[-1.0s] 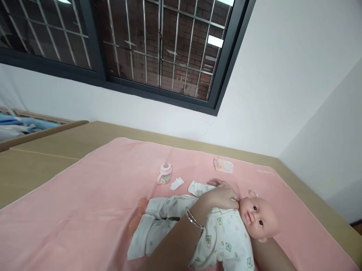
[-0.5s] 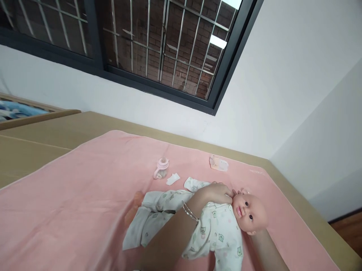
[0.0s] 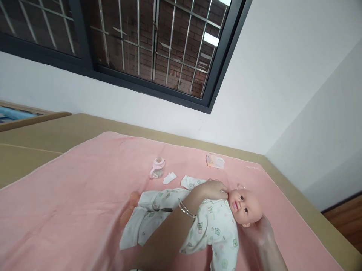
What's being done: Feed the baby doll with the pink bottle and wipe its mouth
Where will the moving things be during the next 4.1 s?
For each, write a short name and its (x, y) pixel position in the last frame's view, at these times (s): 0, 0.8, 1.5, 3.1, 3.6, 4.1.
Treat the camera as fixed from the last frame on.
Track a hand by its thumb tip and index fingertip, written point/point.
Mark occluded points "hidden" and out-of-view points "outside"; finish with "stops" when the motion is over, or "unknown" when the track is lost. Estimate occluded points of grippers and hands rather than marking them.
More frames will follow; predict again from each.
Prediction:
baby doll in white printed pajamas: (201, 220) (203, 222) (194, 211) stops
pink baby bottle with handles: (158, 168) (158, 168) (158, 168) (158, 168) (156, 170) (169, 159)
left hand: (228, 200)/(227, 195) (230, 207)/(229, 200) (229, 209)/(228, 201) (227, 218)/(226, 206) unknown
right hand: (249, 200)/(242, 190) (246, 212)/(243, 205) (259, 218)/(252, 212) (188, 160)/(183, 152) (156, 162)/(154, 161) (175, 159)/(171, 153)

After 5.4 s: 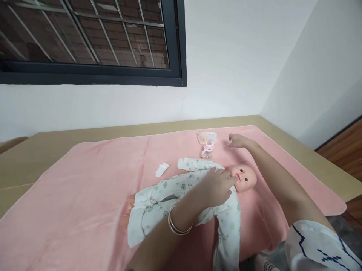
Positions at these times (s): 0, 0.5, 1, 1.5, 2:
baby doll in white printed pajamas: (195, 188) (195, 188) (200, 198) stops
left hand: (234, 194)/(233, 185) (222, 186)/(221, 179) (222, 176)/(221, 170) (220, 167)/(218, 163) (220, 166)/(219, 160)
right hand: (230, 146)/(230, 141) (246, 146)/(245, 142) (252, 173)/(243, 169) (253, 166)/(238, 163) (247, 162)/(234, 155)

